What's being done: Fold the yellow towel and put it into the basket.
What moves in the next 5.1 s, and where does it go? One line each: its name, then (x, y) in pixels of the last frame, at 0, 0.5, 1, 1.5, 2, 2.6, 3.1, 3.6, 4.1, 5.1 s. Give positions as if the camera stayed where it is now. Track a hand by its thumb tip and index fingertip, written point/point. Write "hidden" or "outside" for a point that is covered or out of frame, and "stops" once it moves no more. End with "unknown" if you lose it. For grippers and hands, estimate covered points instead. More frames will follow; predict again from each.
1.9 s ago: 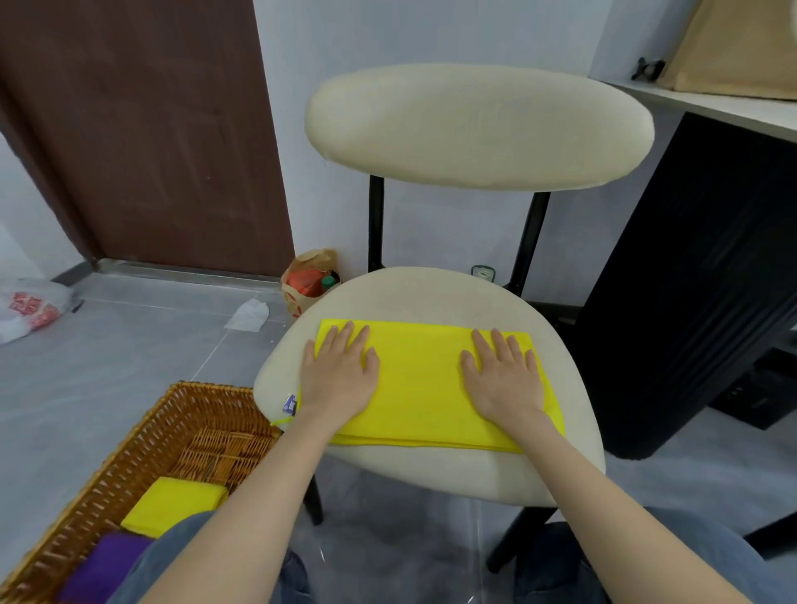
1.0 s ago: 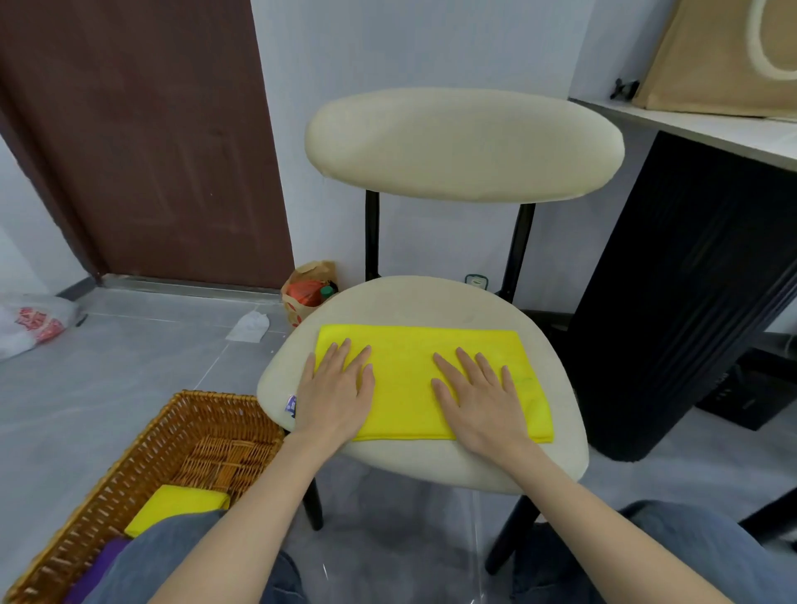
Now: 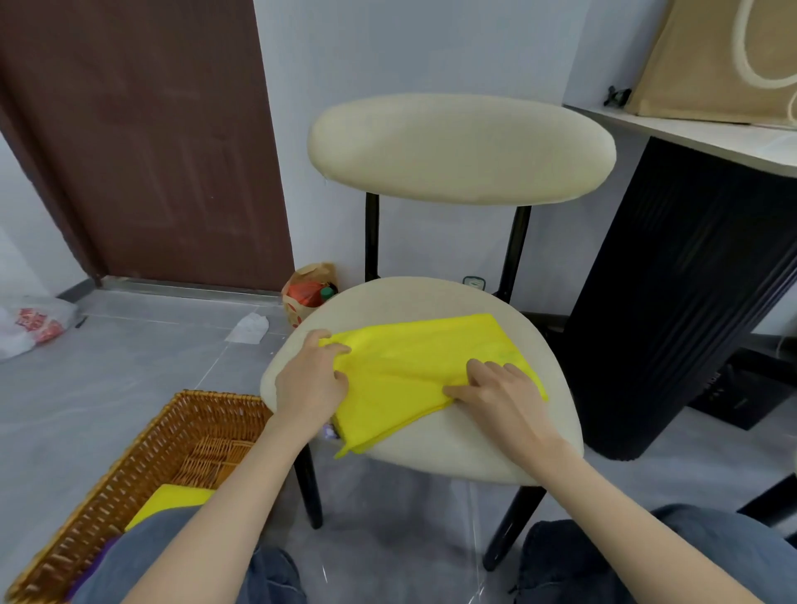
yellow towel: (418, 374) (456, 373) (463, 377) (466, 379) (467, 356) (464, 345) (460, 344) (455, 342) (457, 344) (466, 340)
left hand: (338, 368)/(350, 348) (433, 402)/(431, 411) (445, 414)/(437, 370) (431, 476)/(454, 399) (428, 370)/(404, 393) (413, 333)/(399, 351) (406, 329)/(394, 348) (419, 330)/(414, 313) (443, 380)/(419, 336) (410, 323)/(407, 332)
right hand: (467, 392)/(453, 402) (507, 366)/(490, 349) (493, 474)/(494, 384) (530, 459)/(498, 402) (543, 391)/(544, 404) (521, 346)/(536, 359) (518, 351)/(528, 346) (503, 356)/(480, 330) (474, 385)/(475, 341) (516, 335)/(537, 361)

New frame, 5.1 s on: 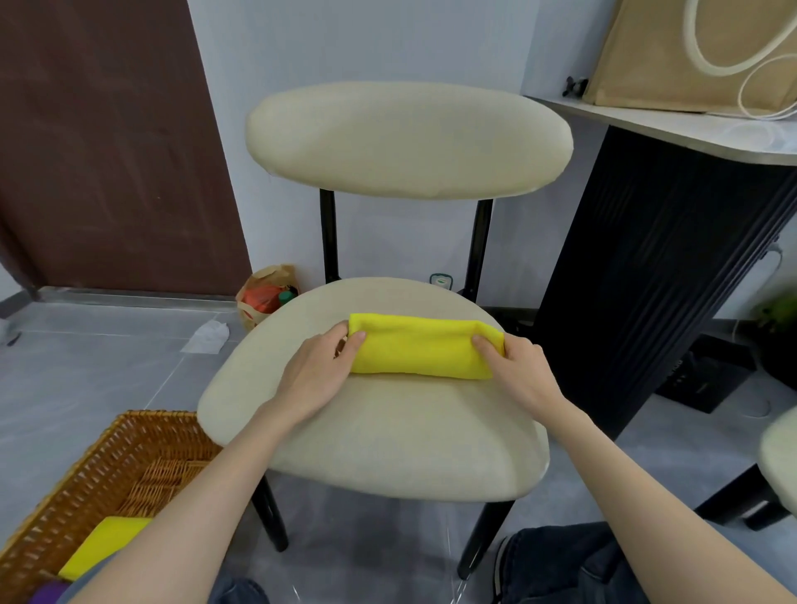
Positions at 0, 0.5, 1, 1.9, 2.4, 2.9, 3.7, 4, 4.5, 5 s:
yellow towel: (423, 346) (424, 356) (419, 354) (419, 353) (419, 354) (425, 354) (423, 353) (420, 352) (373, 338) (155, 349)
left hand: (362, 330)/(361, 339) (365, 330)/(351, 346) (364, 328)/(350, 352) (356, 334)/(343, 333) (407, 349)/(400, 324) (369, 336)/(347, 320) (373, 332)/(343, 344) (368, 330)/(343, 343) (313, 307)/(306, 327) (100, 314)/(121, 325)
right hand: (476, 338)/(499, 366) (471, 335)/(484, 353) (489, 346)/(474, 317) (461, 350)/(458, 327) (430, 353)/(421, 329) (485, 347)/(492, 327) (470, 337)/(497, 350) (464, 337)/(487, 350) (431, 320)/(450, 320) (280, 303)/(298, 300)

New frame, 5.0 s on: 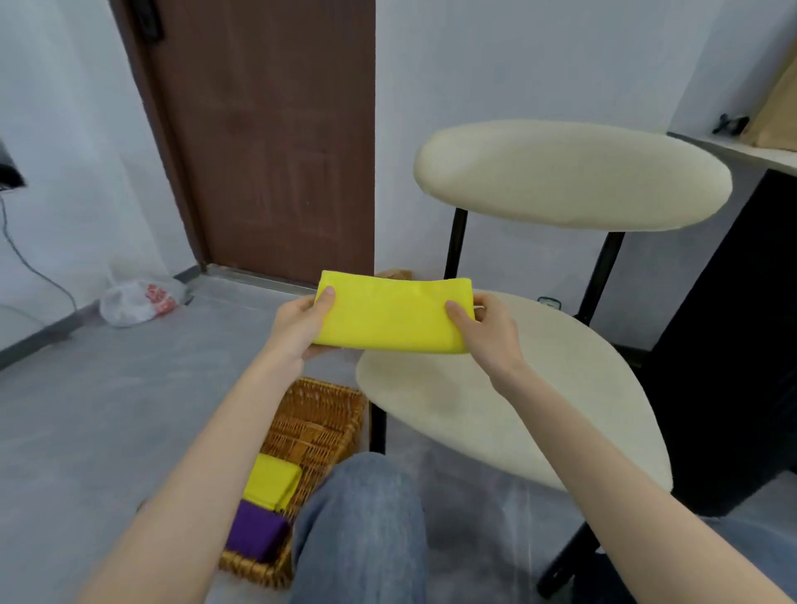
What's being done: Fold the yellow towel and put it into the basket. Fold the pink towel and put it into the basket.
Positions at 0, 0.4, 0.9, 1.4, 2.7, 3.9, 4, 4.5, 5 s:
yellow towel: (394, 314) (264, 337) (221, 423) (231, 487) (238, 524) (253, 502) stops
left hand: (330, 287)/(336, 297) (209, 311)/(219, 324) (166, 397)/(160, 410) (183, 452)/(187, 459) (189, 524)/(212, 490) (281, 315)/(282, 285) (325, 298)/(325, 267) (627, 317)/(624, 287) outside
right hand: (450, 298)/(458, 298) (332, 321)/(343, 320) (280, 418)/(298, 412) (271, 497)/(274, 494) (249, 542)/(248, 515) (354, 310)/(349, 299) (403, 298)/(396, 287) (747, 348)/(732, 321) outside

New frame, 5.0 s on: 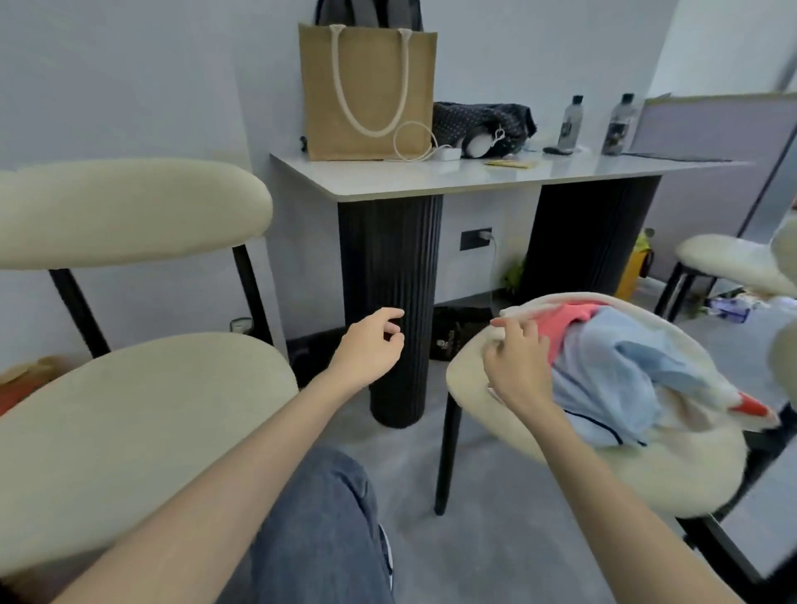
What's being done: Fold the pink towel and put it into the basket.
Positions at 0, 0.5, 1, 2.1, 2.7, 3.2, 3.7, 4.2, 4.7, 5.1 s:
pink towel: (560, 324) (551, 334) (563, 260) (101, 349) outside outside outside (55, 446) (101, 422) (109, 400)
left hand: (401, 329)/(403, 306) (432, 337)/(436, 313) (486, 301)/(479, 256) (106, 278)/(73, 260) outside outside outside outside outside outside
right hand: (498, 345)/(498, 324) (523, 352)/(528, 339) (578, 212)/(589, 196) (178, 176)/(177, 147) (94, 276)/(103, 261) (133, 227)/(120, 229) (34, 133)/(78, 145) (163, 268)/(181, 276) (202, 279)/(197, 285) (205, 287)/(198, 287)

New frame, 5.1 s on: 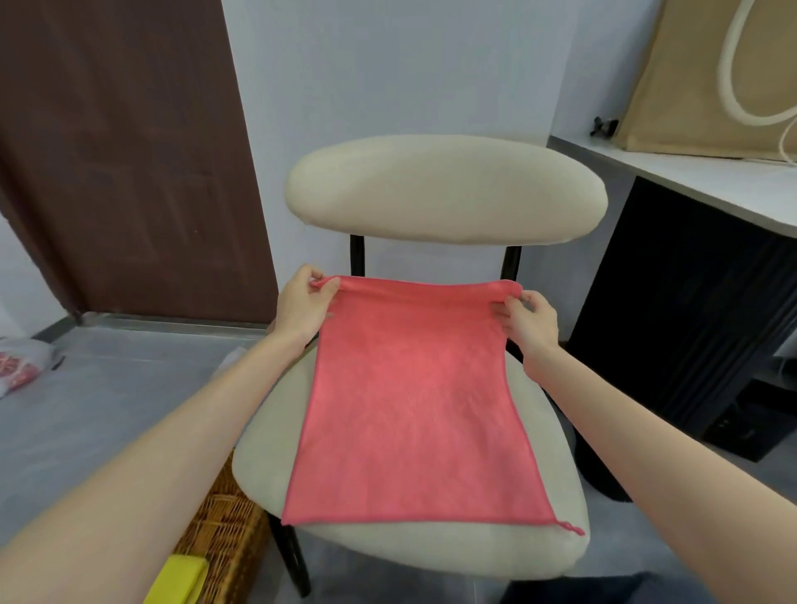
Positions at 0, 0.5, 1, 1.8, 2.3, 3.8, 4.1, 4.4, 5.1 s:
pink towel: (415, 401) (415, 437) (414, 437) (413, 434) (410, 432) (413, 433) (415, 433) (417, 433) (419, 442)
left hand: (338, 278)/(330, 286) (340, 385)/(328, 377) (318, 400)/(307, 394) (324, 358)/(319, 380) (325, 350)/(320, 353) (389, 374)/(386, 352) (352, 377)/(343, 352) (355, 380)/(342, 350) (385, 523)/(396, 437)
right hand: (508, 295)/(501, 294) (512, 374)/(504, 375) (511, 406)/(512, 383) (498, 381)/(509, 380) (498, 365)/(497, 376) (423, 378)/(419, 357) (456, 382)/(462, 359) (442, 409)/(434, 384) (476, 516)/(431, 448)

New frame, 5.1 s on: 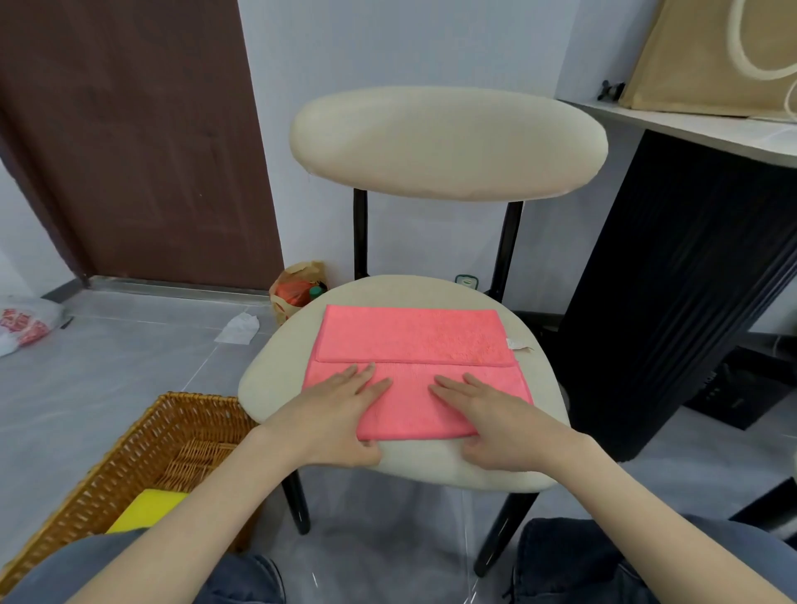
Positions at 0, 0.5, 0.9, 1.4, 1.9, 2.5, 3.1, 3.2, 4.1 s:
pink towel: (416, 371) (417, 367) (413, 346) (411, 328) stops
left hand: (382, 441)/(394, 368) (353, 403)/(388, 370) (324, 356)/(324, 376) (326, 303)/(331, 311) (330, 306)/(324, 317) (325, 304)/(312, 296) (401, 329)/(395, 307) (397, 329)/(390, 307) (323, 328)/(325, 309)
right hand: (467, 436)/(427, 378) (494, 415)/(447, 376) (495, 366)/(482, 356) (492, 312)/(502, 307) (495, 312)/(497, 314) (508, 318)/(506, 307) (417, 330)/(420, 309) (419, 331)/(420, 309) (415, 356)/(394, 334)

